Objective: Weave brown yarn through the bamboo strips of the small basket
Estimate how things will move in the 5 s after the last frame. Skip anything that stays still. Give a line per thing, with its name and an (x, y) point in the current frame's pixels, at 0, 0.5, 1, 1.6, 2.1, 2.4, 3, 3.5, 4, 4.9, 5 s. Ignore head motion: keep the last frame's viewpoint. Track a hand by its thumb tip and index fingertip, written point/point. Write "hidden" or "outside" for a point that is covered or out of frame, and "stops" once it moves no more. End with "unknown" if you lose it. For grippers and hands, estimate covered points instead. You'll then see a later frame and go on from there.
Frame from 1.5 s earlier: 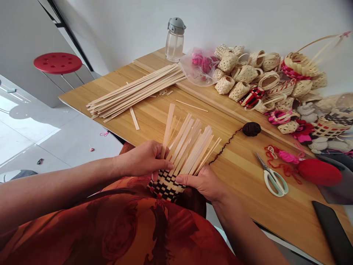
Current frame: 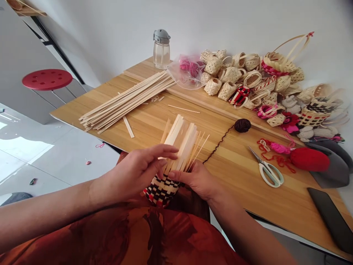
brown yarn strand: (214, 149) (214, 149) (214, 149) (201, 155) (210, 150) (198, 133) (210, 171) (216, 169) (210, 156) (209, 146) (217, 155)
left hand: (163, 158)/(175, 150) (168, 165)/(177, 146) (171, 173)/(166, 160) (171, 170)/(166, 168) (178, 174)/(169, 173) (178, 176)/(172, 175) (174, 171)/(167, 172) (173, 173)/(165, 173) (175, 177)/(169, 174) (174, 173)/(169, 173) (174, 172)/(168, 172)
right hand: (169, 177)/(166, 167) (165, 179)/(164, 171) (174, 172)/(169, 166) (192, 176)/(194, 176) (212, 149)/(212, 152) (199, 126)/(200, 130) (225, 171)/(226, 174) (206, 206)/(207, 207) (211, 152)/(212, 154) (215, 138)/(219, 142) (222, 150)/(226, 152)

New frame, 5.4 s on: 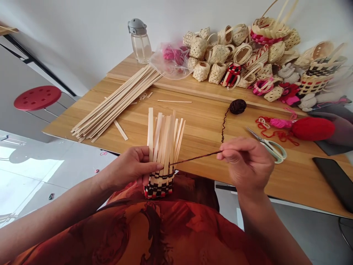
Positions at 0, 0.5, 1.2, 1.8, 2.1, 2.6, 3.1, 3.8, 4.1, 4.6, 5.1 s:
small unfinished bamboo basket with upright strips: (163, 158) (163, 158) (164, 158) (168, 163) (164, 161) (166, 160) (165, 159) (162, 160) stops
brown yarn strand: (215, 153) (215, 150) (196, 171) (178, 123) (192, 124) (230, 150) (230, 149) (202, 147) stops
left hand: (167, 168)/(160, 168) (165, 167)/(160, 167) (168, 170)/(161, 169) (173, 178)/(169, 168) (170, 173)/(167, 166) (168, 172)/(159, 170) (168, 171)/(162, 172) (164, 164)/(159, 169) (162, 172)/(161, 168) (159, 176)/(159, 171) (159, 175)/(160, 172)
right hand: (222, 151)/(225, 154) (202, 170)/(208, 173) (202, 175)/(202, 176) (182, 109)/(186, 114) (197, 113)/(201, 119) (216, 175)/(218, 179) (219, 179)/(220, 183) (178, 176)/(174, 173) (178, 176)/(174, 178) (182, 179)/(183, 184) (188, 178)/(188, 183)

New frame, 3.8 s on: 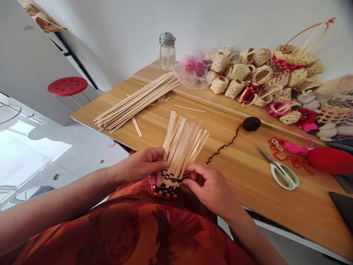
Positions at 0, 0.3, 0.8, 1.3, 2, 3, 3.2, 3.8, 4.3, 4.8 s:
left hand: (176, 165)/(170, 170) (174, 173)/(172, 169) (169, 177)/(168, 172) (170, 176)/(170, 173) (174, 169)/(168, 168) (174, 174)/(169, 173) (175, 173)/(171, 174) (178, 172)/(172, 169) (177, 163)/(175, 153) (164, 169)/(167, 144)
right hand: (186, 181)/(183, 177) (187, 181)/(182, 182) (189, 184)/(190, 190) (196, 185)/(194, 190) (169, 172)/(172, 179) (172, 174)/(173, 177) (174, 176)/(174, 178) (186, 177)/(182, 180) (192, 166)/(189, 163) (192, 164)/(187, 161)

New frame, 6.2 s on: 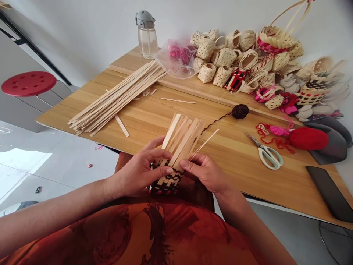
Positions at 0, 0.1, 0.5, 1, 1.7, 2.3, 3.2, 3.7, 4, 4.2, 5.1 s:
brown yarn strand: (209, 126) (209, 126) (199, 147) (213, 150) (198, 121) (201, 126) (216, 163) (202, 157) (201, 144) (205, 139) (205, 125)
left hand: (174, 169)/(175, 163) (173, 167)/(173, 165) (170, 172)/(167, 167) (170, 176)/(164, 169) (167, 175)/(162, 169) (167, 175)/(161, 171) (172, 170)/(168, 166) (174, 168)/(169, 168) (175, 170)/(166, 170) (179, 171)/(171, 171) (180, 169)/(174, 178)
right hand: (181, 164)/(177, 164) (181, 167)/(179, 165) (187, 172)/(185, 172) (225, 150)/(222, 149) (206, 114)/(204, 113) (214, 118)/(210, 119) (207, 204)/(200, 214) (209, 155)/(206, 158) (207, 140)/(206, 141) (213, 134)/(208, 137) (218, 116)/(211, 116)

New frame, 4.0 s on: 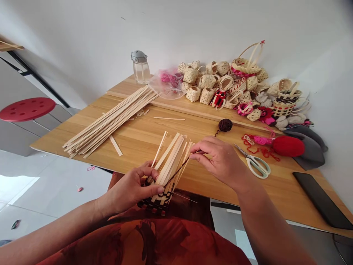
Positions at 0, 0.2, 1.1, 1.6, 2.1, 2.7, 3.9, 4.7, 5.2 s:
brown yarn strand: (188, 159) (190, 154) (188, 142) (201, 162) (202, 180) (182, 141) (209, 145) (192, 148) (207, 175)
left hand: (165, 187)/(157, 187) (168, 187)/(161, 188) (169, 185)/(164, 195) (165, 183)/(159, 192) (167, 187)/(162, 188) (168, 186)/(165, 194) stops
right hand: (192, 155)/(192, 156) (196, 150)/(193, 152) (197, 134)/(190, 135) (209, 156)/(204, 156) (210, 179)/(205, 181) (188, 133)/(181, 134) (175, 174)/(177, 173) (200, 143)/(191, 138) (209, 205)/(206, 211)

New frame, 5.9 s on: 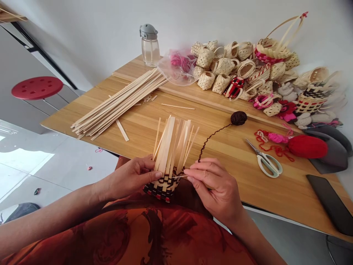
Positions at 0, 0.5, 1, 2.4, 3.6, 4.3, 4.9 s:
left hand: (167, 176)/(165, 184) (166, 175)/(162, 186) (166, 174)/(164, 183) (155, 177)/(159, 185) (158, 174)/(162, 184) (162, 170)/(151, 185) (164, 167)/(158, 178)
right hand: (193, 175)/(184, 173) (186, 178)/(185, 185) (189, 173)/(187, 177) (179, 186)/(175, 190) (176, 172)/(176, 148) (163, 173)/(171, 176) (171, 173)/(180, 180)

